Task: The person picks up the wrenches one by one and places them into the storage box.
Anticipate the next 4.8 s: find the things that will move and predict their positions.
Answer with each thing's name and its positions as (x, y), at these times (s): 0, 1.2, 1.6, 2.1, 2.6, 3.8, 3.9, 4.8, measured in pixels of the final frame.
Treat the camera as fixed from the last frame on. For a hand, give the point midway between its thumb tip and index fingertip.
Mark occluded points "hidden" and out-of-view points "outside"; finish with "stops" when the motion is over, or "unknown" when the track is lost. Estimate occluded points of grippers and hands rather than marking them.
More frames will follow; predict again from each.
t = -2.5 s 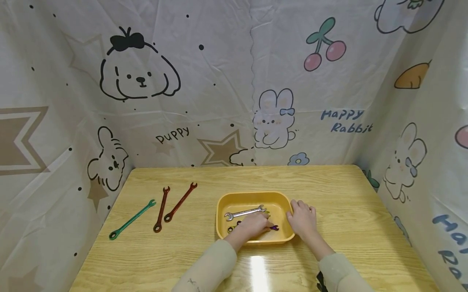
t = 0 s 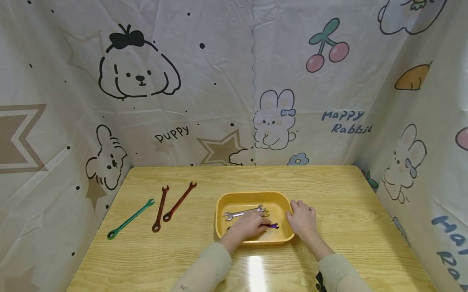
left hand: (269, 224) (250, 209) (238, 202) (226, 197) (213, 194) (195, 194) (194, 194) (191, 193)

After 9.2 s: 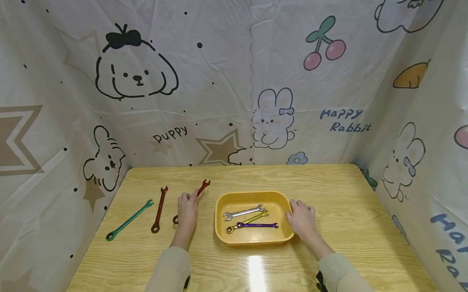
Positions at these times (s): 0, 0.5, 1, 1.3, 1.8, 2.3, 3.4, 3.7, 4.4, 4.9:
long red wrench: (192, 202) (199, 199) (210, 197) (216, 199) (226, 202) (234, 205) (249, 215) (249, 219) (251, 227) (251, 228)
left hand: (200, 192) (208, 190) (219, 189) (226, 191) (235, 194) (244, 198) (258, 210) (259, 216) (261, 226) (261, 231)

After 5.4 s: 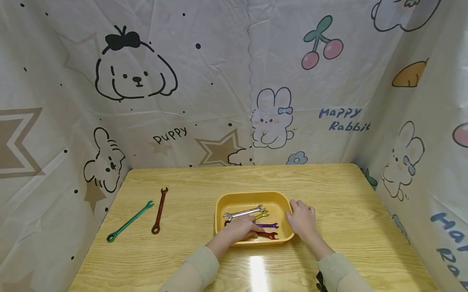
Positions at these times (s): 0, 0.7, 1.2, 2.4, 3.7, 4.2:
left hand: (262, 233) (260, 233) (260, 233) (248, 205) (210, 191) (197, 192)

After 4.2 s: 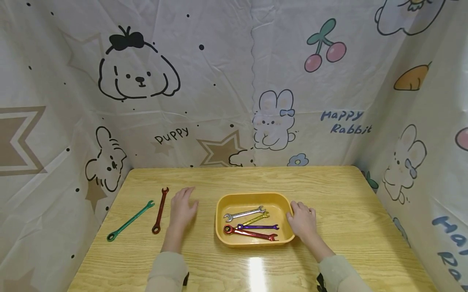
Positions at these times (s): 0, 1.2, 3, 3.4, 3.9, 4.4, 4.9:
left hand: (197, 192) (169, 201) (166, 201) stops

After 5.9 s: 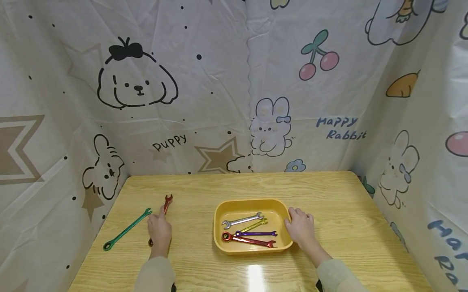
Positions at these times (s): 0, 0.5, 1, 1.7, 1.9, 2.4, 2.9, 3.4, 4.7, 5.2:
dark red wrench: (160, 220) (166, 217) (173, 213) (188, 204) (195, 202) (208, 201) (221, 204) (231, 206) (248, 216) (249, 218)
left hand: (165, 211) (171, 208) (179, 204) (195, 195) (200, 193) (214, 191) (226, 198) (235, 202) (254, 211) (257, 214)

